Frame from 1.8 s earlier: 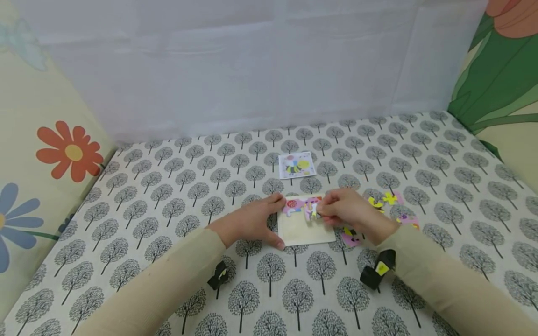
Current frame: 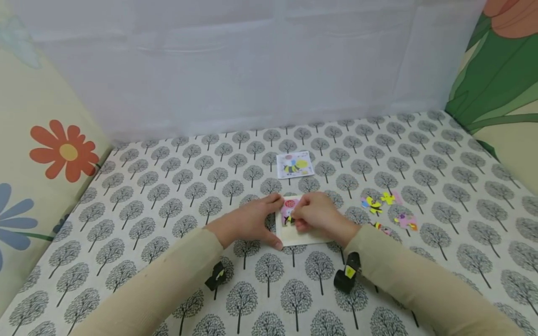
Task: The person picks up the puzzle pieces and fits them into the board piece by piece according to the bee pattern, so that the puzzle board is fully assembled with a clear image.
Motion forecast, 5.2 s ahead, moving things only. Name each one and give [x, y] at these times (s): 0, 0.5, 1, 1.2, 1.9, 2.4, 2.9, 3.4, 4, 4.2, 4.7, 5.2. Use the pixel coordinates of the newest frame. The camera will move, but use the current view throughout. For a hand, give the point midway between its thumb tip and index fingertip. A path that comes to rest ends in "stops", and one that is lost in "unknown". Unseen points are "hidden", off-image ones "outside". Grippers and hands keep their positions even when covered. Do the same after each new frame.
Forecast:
right hand: [276, 214] [275, 216] [276, 216] [276, 216] [276, 215] [276, 215] [276, 214] [281, 206] [299, 195] [309, 194] [330, 193] [348, 197]

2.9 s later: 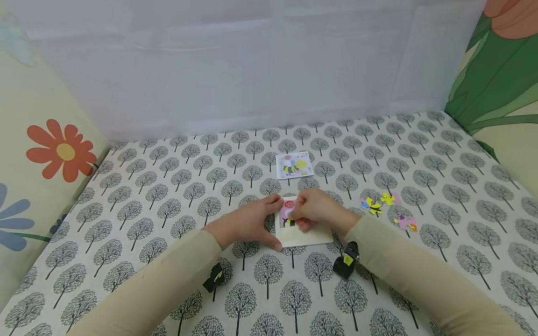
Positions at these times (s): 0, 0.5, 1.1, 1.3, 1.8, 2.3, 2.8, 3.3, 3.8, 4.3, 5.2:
right hand: [275, 215] [280, 207] [298, 195] [309, 195] [330, 194] [348, 197] [356, 207] [357, 209] [357, 208] [358, 205] [351, 199]

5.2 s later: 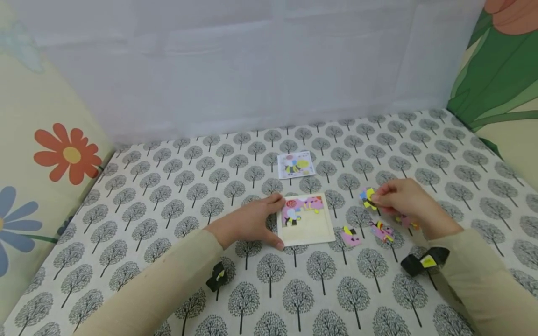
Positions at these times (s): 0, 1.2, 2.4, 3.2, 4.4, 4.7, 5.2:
blue, yellow and black puzzle piece: [369, 199] [328, 205] [303, 216] [301, 216] stops
right hand: [353, 198] [317, 207] [291, 217] [286, 213] [284, 217] [284, 219] [284, 223]

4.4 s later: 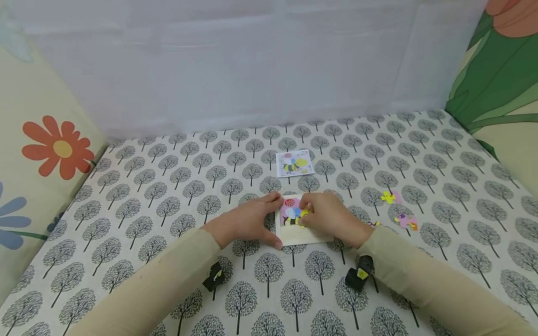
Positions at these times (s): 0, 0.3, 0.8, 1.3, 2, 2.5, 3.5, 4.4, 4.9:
right hand: [282, 216] [282, 218] [282, 222] [283, 218] [293, 197] [312, 189] [343, 184] [365, 185] [369, 187]

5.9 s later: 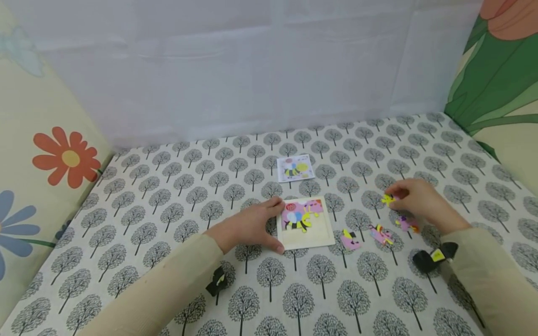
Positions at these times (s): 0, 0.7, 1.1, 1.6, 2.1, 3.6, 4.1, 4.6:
yellow and pink bee-face puzzle piece: [389, 199] [392, 198] [391, 199] [389, 200] [382, 201] [350, 210] [340, 213] [329, 216]
right hand: [366, 198] [370, 200] [371, 197] [370, 192] [364, 195] [335, 205] [324, 208] [314, 210]

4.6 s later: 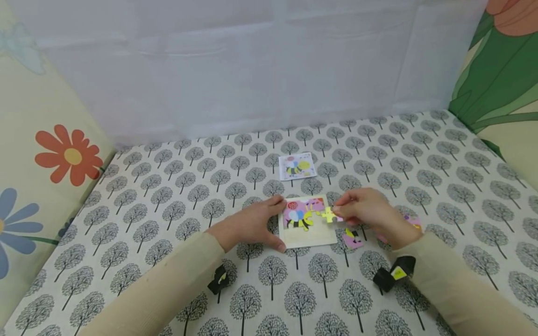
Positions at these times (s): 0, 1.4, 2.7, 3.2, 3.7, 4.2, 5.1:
yellow and pink bee-face puzzle piece: [331, 215] [314, 216] stops
right hand: [316, 209] [300, 211] [300, 212] [300, 212] [300, 213] [300, 206] [312, 221]

